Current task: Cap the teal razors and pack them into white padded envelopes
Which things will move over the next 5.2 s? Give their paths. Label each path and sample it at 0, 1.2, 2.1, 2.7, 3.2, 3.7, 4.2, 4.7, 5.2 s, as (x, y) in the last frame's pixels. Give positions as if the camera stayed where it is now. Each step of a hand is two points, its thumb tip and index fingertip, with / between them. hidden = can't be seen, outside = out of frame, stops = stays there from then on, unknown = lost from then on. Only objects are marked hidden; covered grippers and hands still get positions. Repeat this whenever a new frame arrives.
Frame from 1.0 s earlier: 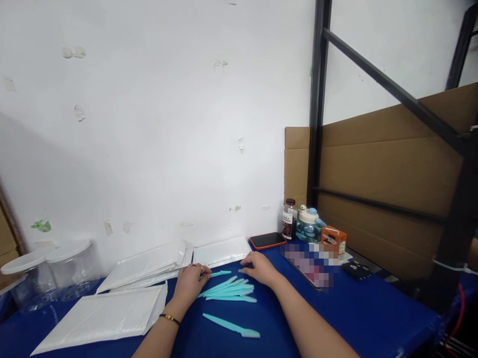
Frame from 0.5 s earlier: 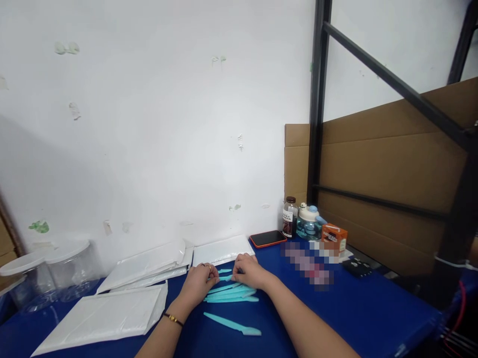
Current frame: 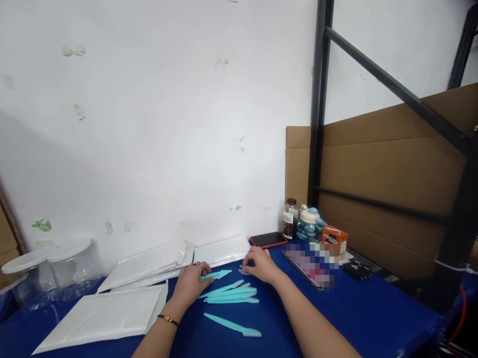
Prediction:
teal razor: hidden hidden hidden hidden (230, 311) (230, 311) (230, 311) (230, 311) (227, 296)
teal razor: hidden hidden hidden hidden hidden (231, 303) (229, 297) (211, 279) hidden
left hand: (211, 279)/(210, 276) (222, 291)/(219, 291) (208, 280)/(207, 277) (209, 278)/(209, 283) (224, 292)/(222, 290) (206, 280)/(206, 280) (223, 298)/(223, 300) (206, 284)/(206, 280) (218, 297)/(218, 299)
right hand: (243, 272)/(245, 269) (243, 289)/(244, 286) (247, 276)/(248, 270) (245, 275)/(247, 274) (245, 296)/(245, 292) (248, 277)/(249, 273) (241, 296)/(243, 295) (248, 279)/(249, 279) (243, 298)/(247, 294)

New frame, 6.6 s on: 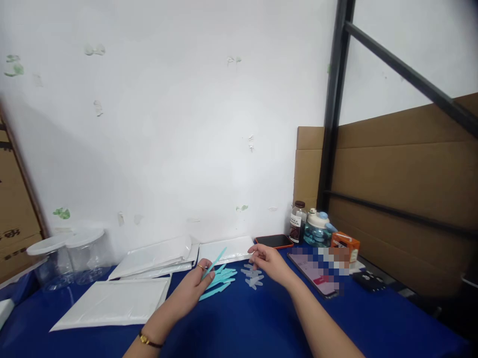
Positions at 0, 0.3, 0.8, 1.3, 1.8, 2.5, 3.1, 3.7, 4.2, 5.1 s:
teal razor: (213, 264) (212, 275) (219, 275) (219, 279) (229, 323) stops
teal razor: hidden hidden hidden hidden hidden (218, 288) (223, 305) (222, 314) stops
left hand: (214, 270)/(214, 277) (214, 278)/(214, 293) (209, 280)/(211, 293) (210, 282)/(212, 295) (221, 311)/(221, 310) (208, 287)/(208, 294) (216, 302)/(217, 307) (202, 286)/(204, 285) (208, 282)/(210, 283) (207, 294)/(207, 292)
right hand: (252, 257)/(248, 255) (241, 264)/(238, 265) (238, 270)/(236, 267) (233, 275)/(232, 272) (256, 274)/(253, 277) (243, 281)/(241, 285) (238, 300)/(236, 303) (252, 288)/(253, 285) (245, 277)/(244, 281) (262, 278)/(258, 277)

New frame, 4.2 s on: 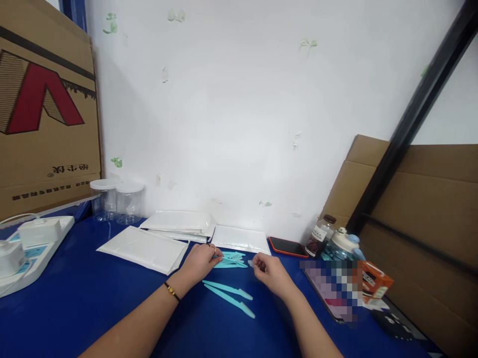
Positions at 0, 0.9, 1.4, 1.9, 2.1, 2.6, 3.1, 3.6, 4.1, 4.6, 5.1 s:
left hand: (221, 258)/(222, 260) (218, 268)/(217, 266) (218, 265)/(217, 268) (217, 264)/(216, 266) (217, 264)/(216, 266) (218, 264)/(217, 266) (219, 267)/(219, 261) (219, 261)/(217, 263) (224, 261)/(220, 264) stops
right hand: (256, 267)/(255, 270) (272, 274)/(268, 272) (259, 275)/(257, 277) (259, 273)/(260, 272) (256, 272)/(258, 271) (254, 271)/(256, 270) (267, 269)/(264, 267) (270, 276)/(267, 274) (268, 277)/(266, 276) (270, 280)/(269, 279) (258, 265)/(257, 266)

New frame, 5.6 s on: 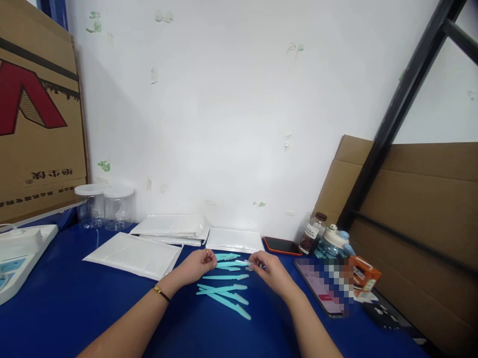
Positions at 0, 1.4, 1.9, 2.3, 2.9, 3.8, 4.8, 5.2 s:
teal razor: (229, 263) (227, 280) (227, 280) hidden hidden hidden hidden hidden
teal razor: hidden (225, 260) (228, 259) (229, 277) (225, 278) (225, 278) hidden hidden
left hand: (218, 265)/(214, 267) (215, 259)/(214, 264) (218, 259)/(215, 264) (220, 276)/(219, 280) (210, 263)/(210, 264) (220, 258)/(219, 269) (211, 263)/(215, 259) (212, 260)/(211, 266)
right hand: (253, 265)/(251, 265) (250, 261)/(250, 261) (250, 256)/(251, 260) (247, 269)/(247, 272) (253, 266)/(251, 267) (252, 257)/(251, 254) (267, 265)/(264, 262) (260, 271)/(257, 270)

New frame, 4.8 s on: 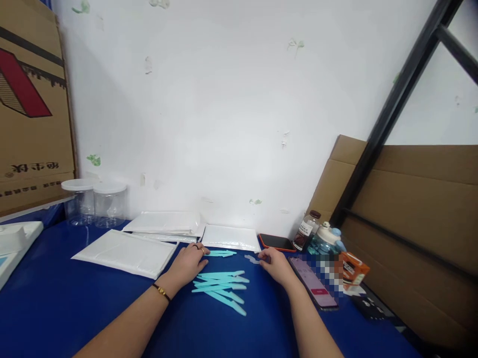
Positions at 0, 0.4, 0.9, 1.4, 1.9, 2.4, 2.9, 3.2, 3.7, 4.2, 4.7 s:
teal razor: (217, 255) (218, 261) (222, 260) (221, 271) hidden hidden hidden hidden hidden hidden hidden
teal razor: (222, 252) (222, 252) (222, 252) (222, 252) (215, 254) (219, 260) (223, 244) (225, 254) (226, 250) (225, 246) (224, 263)
left hand: (207, 260)/(210, 256) (208, 257)/(206, 263) (211, 256)/(211, 263) (212, 262)/(215, 263) (204, 258)/(206, 262) (204, 257)/(205, 261) (216, 251)/(208, 261) (216, 247)/(207, 259) (215, 245)/(209, 255) (212, 244)/(208, 253) (224, 275)/(221, 257)
right hand: (262, 262)/(260, 259) (255, 267)/(253, 266) (246, 264)/(244, 264) (253, 260)/(249, 260) (250, 260)/(247, 262) (250, 253)/(248, 256) (251, 248)/(250, 249) (252, 247)/(250, 248) (248, 250)/(246, 251) (250, 248)/(247, 250) (241, 263)/(240, 265)

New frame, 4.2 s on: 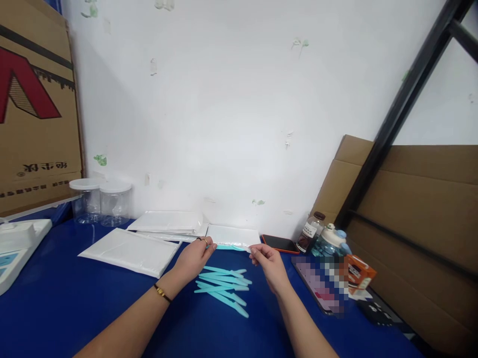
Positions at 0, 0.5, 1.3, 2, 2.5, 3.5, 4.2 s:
white padded envelope: (132, 252) (132, 252) (132, 252) (132, 252) (143, 252) (172, 253) (153, 254)
bunch of teal razors: hidden (229, 287) (235, 268) (272, 254) (262, 255) (228, 217) (188, 199)
teal razor: (228, 247) (226, 264) hidden hidden hidden hidden hidden
left hand: (215, 244)/(210, 254) (227, 276)/(224, 257) (222, 280)/(223, 268) (176, 273)/(187, 232) unknown
right hand: (253, 248)/(250, 251) (244, 264)/(243, 266) (260, 245)/(252, 243) (262, 243)/(260, 239) (255, 247)/(253, 254) (223, 205)/(221, 218) (175, 196)/(178, 208)

